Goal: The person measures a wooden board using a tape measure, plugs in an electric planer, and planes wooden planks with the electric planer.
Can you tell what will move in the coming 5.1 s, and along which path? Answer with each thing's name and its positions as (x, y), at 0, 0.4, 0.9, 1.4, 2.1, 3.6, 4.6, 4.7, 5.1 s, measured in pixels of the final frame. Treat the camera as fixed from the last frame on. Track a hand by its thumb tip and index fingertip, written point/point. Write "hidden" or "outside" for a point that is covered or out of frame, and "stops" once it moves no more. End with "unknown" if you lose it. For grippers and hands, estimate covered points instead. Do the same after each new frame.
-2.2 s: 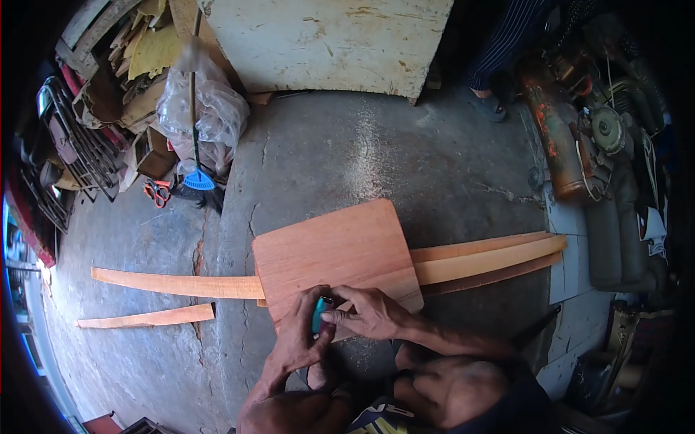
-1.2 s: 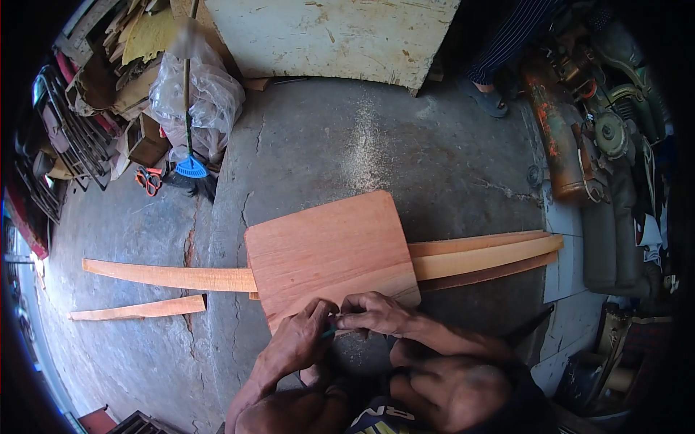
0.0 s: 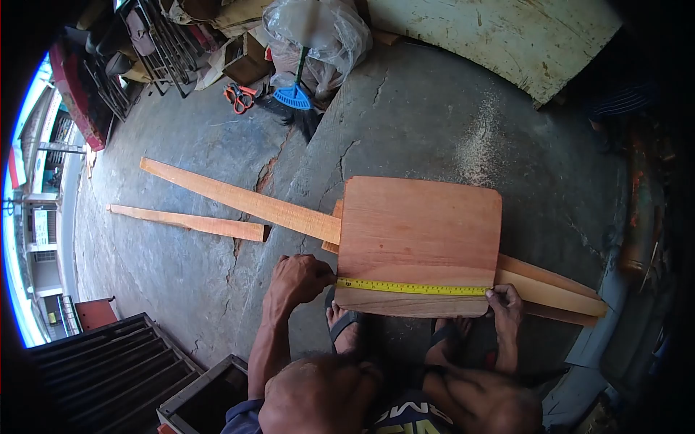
teal tape measure with yellow blade: (324, 280) (324, 279) (324, 280) (323, 280) (325, 280) (356, 314) hidden hidden hidden
rectangular wooden board: (419, 246) (419, 246) (419, 246) (419, 246) (419, 246) (398, 244) outside outside outside
right hand: (488, 291)/(491, 292) (488, 291)/(492, 291) (488, 291)/(492, 290) (489, 291)/(492, 290) (488, 291)/(492, 290) (453, 199)/(444, 196) outside outside outside

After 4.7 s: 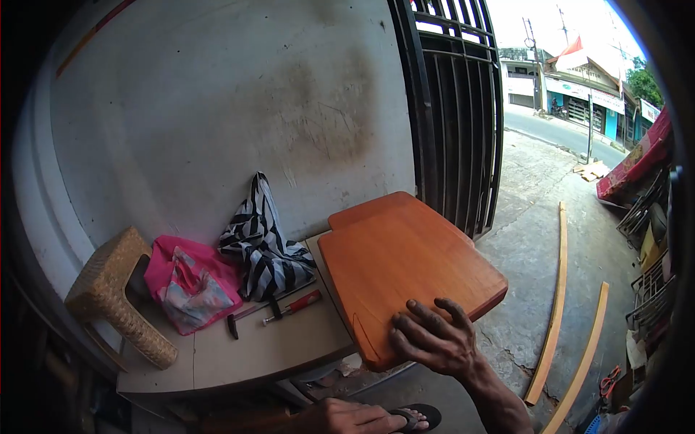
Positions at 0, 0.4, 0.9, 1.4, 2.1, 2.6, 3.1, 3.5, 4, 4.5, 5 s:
rectangular wooden board: (408, 273) (416, 242) stops
long pale wooden plank: (584, 367) (584, 367) (584, 367) (584, 367) (584, 367) hidden outside outside outside hidden hidden
left hand: outside/(406, 427) outside/(447, 422) (330, 311)/(327, 299) outside unknown
right hand: (410, 338)/(398, 330) (432, 313)/(437, 278) (486, 424)/(494, 414) unknown

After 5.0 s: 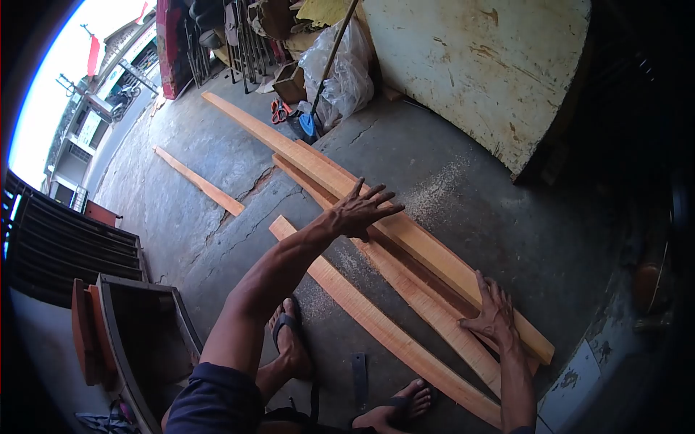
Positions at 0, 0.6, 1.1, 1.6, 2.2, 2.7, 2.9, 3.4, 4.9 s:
long pale wooden plank: (347, 188) (352, 178) (349, 180) (346, 184) (400, 243) (395, 242) (400, 248) (392, 240) (230, 178)
thick orange wooden plank: (407, 219) (417, 214) (430, 228) stops
dark brown wooden plank: (396, 252) (392, 237) (529, 319) stops
pinkish wooden plank: (418, 298) (398, 279) (393, 297) (393, 308) (393, 308) (393, 308) (393, 308) (418, 318) (233, 201)
pinkish wooden plank: (375, 322) (375, 322) (375, 322) (375, 322) (375, 322) (375, 322) (375, 322) (381, 344) (216, 208)
left hand: (366, 243)/(403, 209) (377, 252)/(372, 230) (365, 257)/(357, 236) (392, 242)/(401, 207) (388, 254)/(404, 220) (386, 248)/(399, 222) (392, 255)/(402, 220) (459, 238)/(455, 219) (274, 187)/(273, 188)
right hand: (463, 326)/(482, 270) (462, 315)/(484, 266) (466, 307)/(488, 272) (474, 312)/(487, 285) (479, 316)/(493, 288) (477, 318)/(491, 288) (500, 323)/(522, 302) (536, 386)/(529, 394) (327, 257)/(330, 249)

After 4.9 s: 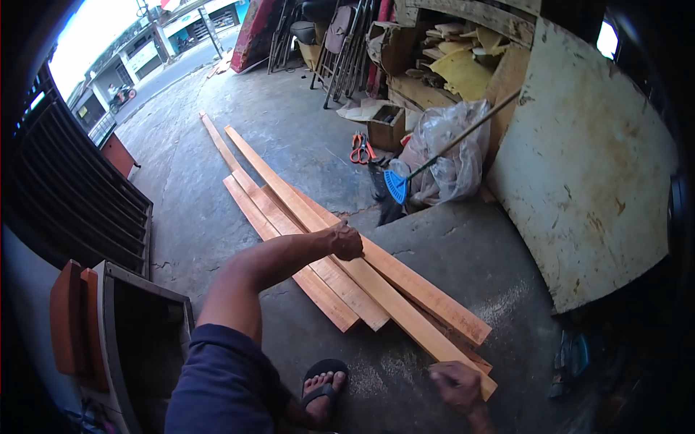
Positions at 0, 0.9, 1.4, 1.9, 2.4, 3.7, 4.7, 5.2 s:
long pale wooden plank: (320, 230) (279, 180) (249, 158) stops
thick orange wooden plank: (386, 264) (386, 264) (380, 259) (354, 259) (344, 219) (307, 159) stops
pinkish wooden plank: (304, 247) (289, 230) (292, 226) (292, 224) (240, 172) (269, 167) stops
pinkish wooden plank: (280, 247) (263, 227) (242, 203) (242, 203) (242, 203) hidden hidden hidden
teal electric planer: (570, 363) hidden hidden hidden hidden (557, 367) (472, 277) (447, 278)
black power cord with teal plug: hidden hidden hidden hidden hidden hidden (482, 207) (461, 232)
left hand: (359, 255)/(354, 252) (326, 300)/(333, 283) (346, 310)/(348, 288) (363, 308)/(377, 297) (277, 224)/(278, 211) (394, 196)/(390, 193) (469, 222)/(457, 231) (451, 229)/(454, 225)
right hand: (434, 375)/(435, 367) (377, 260)/(391, 265) (346, 241)/(354, 222) (415, 321)/(420, 297) (367, 266)/(385, 239) (573, 355)/(579, 348) (485, 264)/(484, 260) (453, 278)/(447, 276)

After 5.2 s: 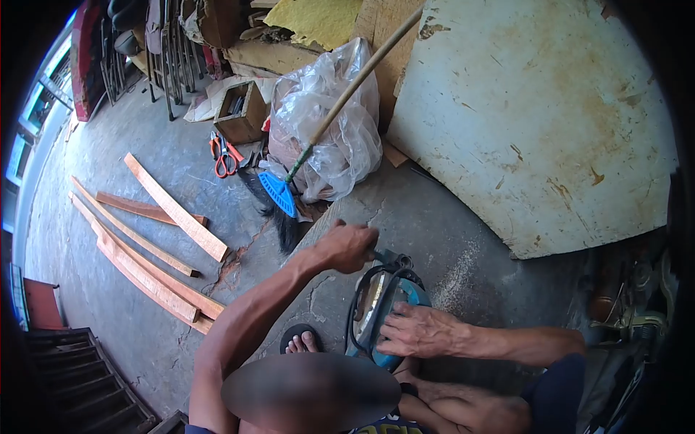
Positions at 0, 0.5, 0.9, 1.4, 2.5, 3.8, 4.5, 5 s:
teal electric planer: (386, 312) (358, 277) (360, 260) stops
black power cord with teal plug: (382, 257) hidden hidden hidden (475, 228) (425, 351) (472, 332) (520, 284)
left hand: (367, 261)/(369, 249) (514, 285)/(522, 267) (456, 327)/(467, 307) (439, 357)/(452, 337) outside (460, 428)/(485, 401) (479, 365)/(496, 310) (523, 298)/(516, 271)
right hand: (394, 341)/(386, 342) (363, 281)/(351, 274) (365, 286)/(358, 279) (329, 347)/(321, 326) (564, 285)/(585, 254) (333, 360)/(336, 355) (493, 334)/(501, 315) (546, 305)/(548, 300)

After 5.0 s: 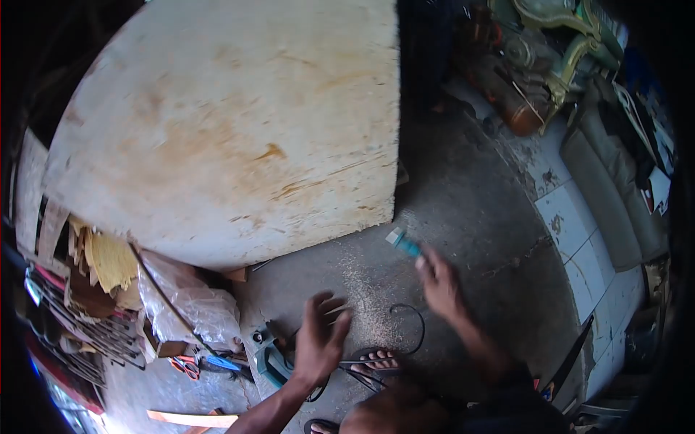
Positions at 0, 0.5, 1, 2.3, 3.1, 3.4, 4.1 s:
teal electric planer: (274, 361) (279, 359) (265, 370) (207, 419) outside (169, 433) outside
black power cord with teal plug: (405, 243) (428, 275) (429, 274) (316, 331) stops
left hand: (349, 316)/(329, 296) (276, 359)/(272, 360) (242, 371)/(244, 372) (187, 413)/(188, 415) outside outside outside
right hand: (417, 259)/(421, 246) (408, 171)/(408, 168) (394, 164)/(394, 161) (380, 230)/(381, 224) outside/(185, 431) (145, 428)/(149, 425) (158, 430)/(162, 429)

